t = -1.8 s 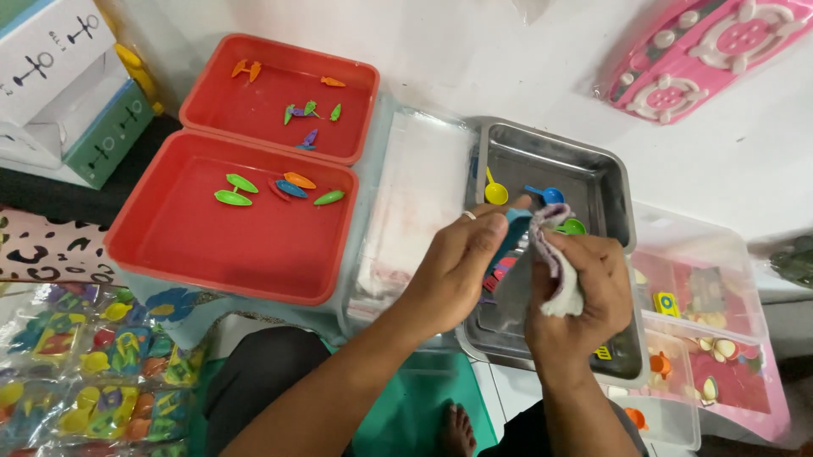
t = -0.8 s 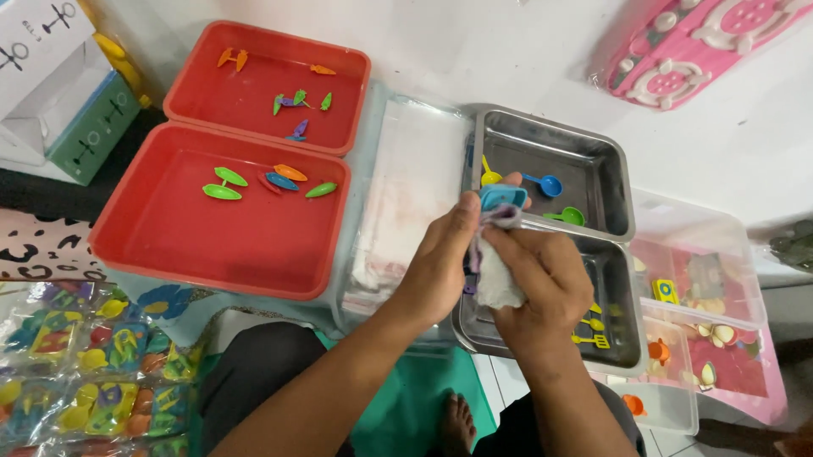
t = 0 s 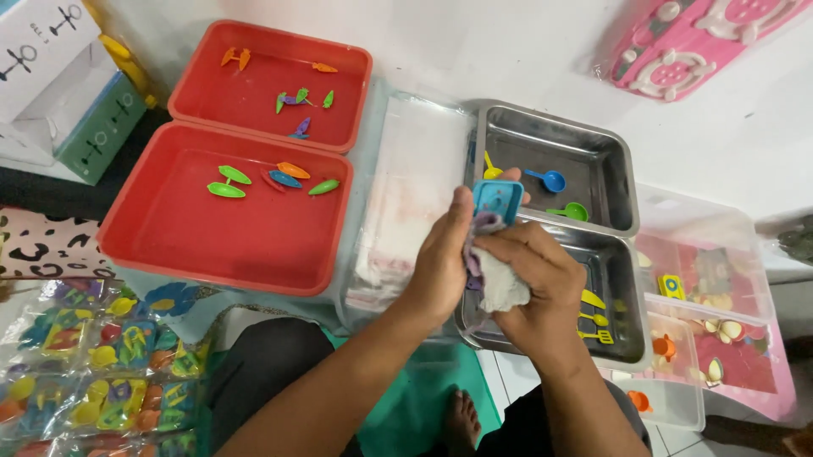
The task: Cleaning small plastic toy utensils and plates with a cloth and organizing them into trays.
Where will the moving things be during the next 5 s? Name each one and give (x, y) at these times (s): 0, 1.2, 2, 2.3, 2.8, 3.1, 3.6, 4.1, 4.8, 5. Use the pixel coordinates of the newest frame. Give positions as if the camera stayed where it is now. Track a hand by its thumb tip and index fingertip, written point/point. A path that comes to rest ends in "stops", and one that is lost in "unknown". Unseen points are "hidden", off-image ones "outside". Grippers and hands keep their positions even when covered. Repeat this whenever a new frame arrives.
grey and purple cloth: (494, 267) (516, 258) (497, 264) (516, 260) (559, 244) (541, 258) (590, 203) (507, 223) (493, 230) (494, 223)
blue toy stove: (495, 206) (506, 207) (499, 203) (482, 211) (470, 205) (491, 218) (466, 222) (472, 265) (454, 272) (469, 278)
left hand: (456, 190)/(511, 174) (474, 206)/(516, 179) (465, 195)/(517, 175) (461, 187)/(486, 149) (463, 175)/(448, 132) (520, 221)/(510, 180) (454, 173)/(482, 156) (457, 173)/(510, 167) (418, 166)/(496, 168) (444, 175)/(492, 177)
right hand: (470, 260)/(471, 243) (498, 238)/(499, 227) (470, 255)/(481, 243) (538, 238)/(535, 232) (609, 212)/(602, 203) (504, 243)/(536, 227) (599, 218)/(616, 195) (484, 249)/(474, 219) (469, 270)/(452, 229) (488, 250)/(472, 215)

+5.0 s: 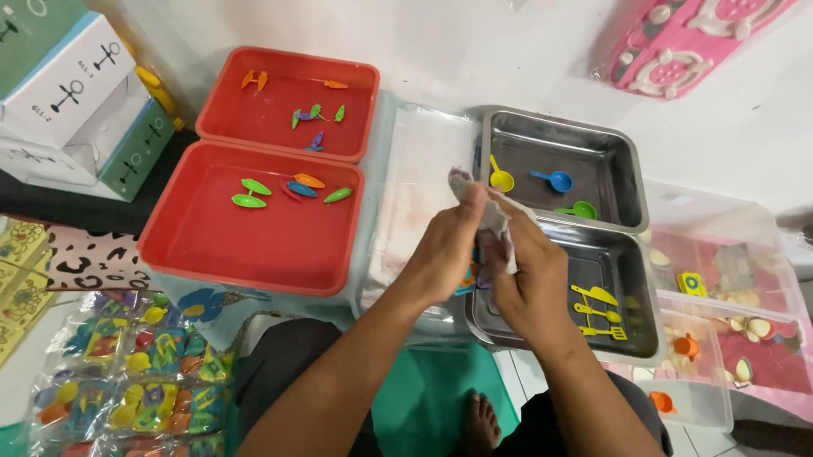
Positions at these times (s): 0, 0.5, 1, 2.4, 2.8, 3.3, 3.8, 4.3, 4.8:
grey and purple cloth: (490, 221) (426, 263) (485, 225) (537, 219) (519, 227) (508, 227) (444, 231) (438, 171) (453, 209)
blue toy stove: (470, 273) (400, 199) hidden (416, 193) stops
orange toy pot: (661, 402) (661, 402) (661, 402) (661, 402) (661, 402) (661, 402) (661, 402) (643, 385) (730, 332)
left hand: (440, 178)/(490, 179) (339, 155)/(403, 141) (455, 203)/(505, 184) (522, 209)/(525, 201) (521, 227)/(504, 215) (526, 208)/(511, 212) (445, 191)/(439, 194) (435, 156)/(435, 139) (456, 168)/(434, 167)
right hand: (486, 246)/(470, 214) (443, 290)/(417, 255) (492, 238)/(471, 202) (524, 234)/(538, 208) (528, 220)/(538, 217) (536, 214)/(527, 202) (580, 240)/(611, 179) (643, 382)/(663, 374) (745, 331)/(746, 318)

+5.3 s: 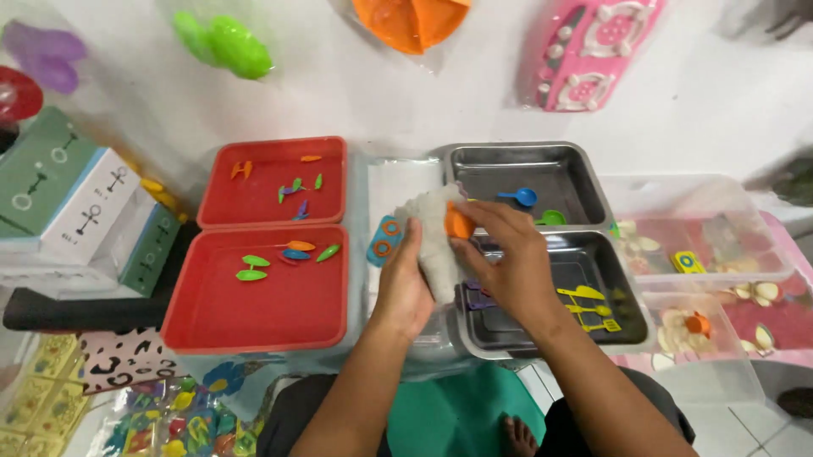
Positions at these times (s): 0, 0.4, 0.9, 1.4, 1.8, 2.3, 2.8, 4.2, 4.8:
grey and purple cloth: (432, 235) (436, 233) (453, 215) (455, 242) (453, 242) (454, 246) (464, 251) stops
orange toy pot: (459, 223) (453, 242) (474, 225) (472, 224) (468, 229) (474, 242) (488, 241) (486, 243) (482, 245)
left hand: (408, 214)/(437, 216) (419, 219)/(447, 230) (444, 229)/(461, 218) (474, 251)/(469, 233) (468, 237)/(468, 234) (457, 239)/(464, 237) (463, 255)/(466, 248) (475, 252)/(469, 255) (476, 245)/(470, 255)
right hand: (453, 242)/(458, 209) (444, 264)/(453, 228) (460, 243)/(476, 213) (464, 248)/(471, 222) (469, 254)/(474, 215) (481, 258)/(485, 213) (487, 265)/(490, 202) (484, 259)/(478, 213) (471, 274)/(472, 227)

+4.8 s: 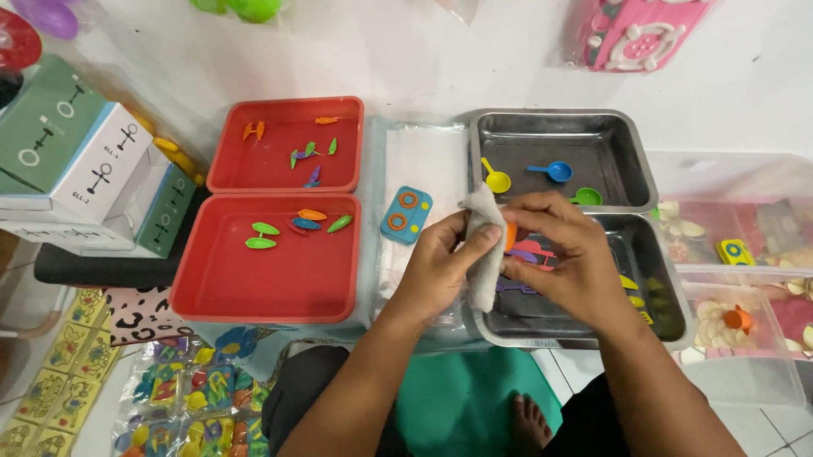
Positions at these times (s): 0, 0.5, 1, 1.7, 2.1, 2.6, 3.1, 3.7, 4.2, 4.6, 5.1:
grey and purple cloth: (485, 241) (478, 235) (482, 236) (485, 240) (466, 234) (481, 239) (490, 248) (480, 240) (448, 233) (379, 200) (307, 190)
orange toy pot: (509, 235) (499, 236) (514, 223) (509, 239) (490, 237) (515, 230) (514, 229) (503, 227) (494, 225) (484, 211) (411, 181)
left hand: (503, 235)/(495, 244) (484, 217)/(488, 241) (465, 206)/(487, 217) (492, 219)/(498, 242) (470, 209)/(475, 234) (467, 210)/(489, 223) (506, 239)/(504, 241) (497, 228)/(494, 250) (433, 208)/(463, 217) (357, 186)/(374, 196) (293, 189)/(299, 177)
right hand: (495, 265)/(499, 213) (493, 260)/(503, 207) (504, 248)/(537, 182) (498, 265)/(525, 188) (484, 259)/(540, 173) (497, 257)/(550, 170) (502, 261)/(535, 175) (497, 260)/(515, 190) (474, 256)/(483, 206) (466, 235)/(480, 227) (402, 198)/(402, 191)

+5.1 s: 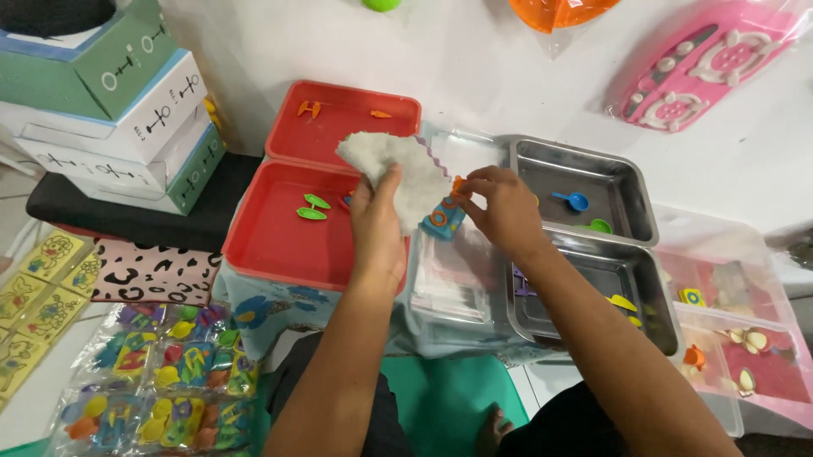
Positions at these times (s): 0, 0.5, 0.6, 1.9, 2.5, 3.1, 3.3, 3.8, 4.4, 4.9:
grey and purple cloth: (401, 171) (402, 171) (405, 174) (505, 207) (528, 203) (531, 221) (545, 240) (532, 207) (537, 225) (543, 243)
blue toy stove: (445, 217) (453, 211) (468, 192) hidden hidden (525, 185) stops
orange toy pot: (460, 188) (470, 177) stops
blue toy pan: (577, 202) (577, 202) (577, 202) (569, 208) (546, 208) (540, 217) (547, 220) (568, 229) (546, 208) (548, 210)
left hand: (395, 167)/(392, 159) (395, 161)/(393, 155) (400, 165)/(395, 159) (503, 202)/(503, 221) (522, 199)/(538, 212) (537, 219)/(539, 223) (529, 255)/(536, 247) (532, 217)/(528, 226) (532, 214)/(540, 241) (525, 258)/(534, 246)
right hand: (461, 200)/(462, 193) (439, 228)/(461, 197) (445, 210)/(466, 175) (573, 212)/(573, 207) (561, 234)/(559, 223) (544, 250)/(536, 250) (565, 267)/(560, 273) (568, 250)/(559, 241) (552, 253)/(537, 240) (568, 255)/(558, 254)

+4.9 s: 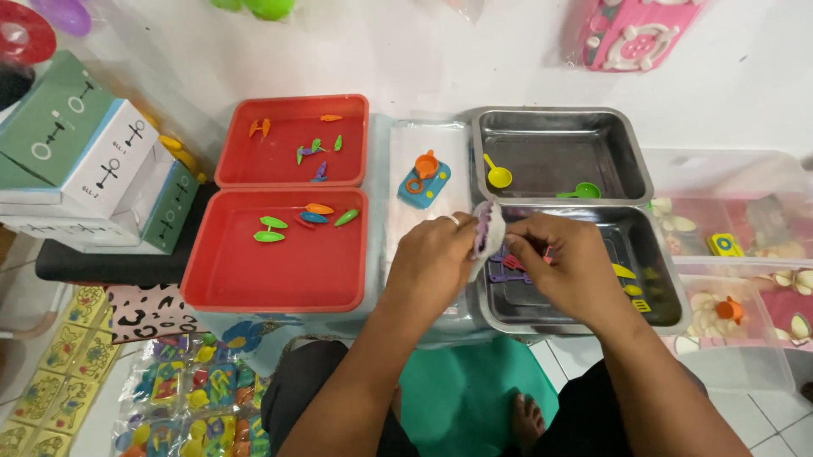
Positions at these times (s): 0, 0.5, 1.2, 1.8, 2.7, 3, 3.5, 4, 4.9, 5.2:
grey and purple cloth: (488, 231) (457, 207) (492, 216) (507, 249) (391, 186) (400, 185) (409, 189) (452, 192) (486, 201) (493, 213)
blue toy pan: (473, 200) (474, 203) (498, 201) (532, 221) (439, 214) stops
red toy cutlery set: (521, 263) (521, 263) (521, 263) (521, 263) (521, 263) (521, 263) (533, 258) (543, 248) (518, 244) (538, 240)
left hand: (471, 251)/(479, 236) (455, 213)/(465, 207) (492, 208)/(500, 231) (512, 246)/(499, 264) (384, 173)/(385, 173) (380, 167)/(394, 179) (403, 177)/(407, 181) (463, 203)/(455, 225) (490, 219)/(482, 251) (490, 242)/(492, 241)
right hand: (513, 241)/(501, 243) (496, 248)/(477, 244) (512, 239)/(498, 240) (532, 208)/(523, 207) (512, 218)/(507, 197) (524, 276)/(525, 246) (540, 260)/(550, 244) (560, 241)/(550, 232) (508, 230)/(512, 217) (520, 225)/(524, 211)

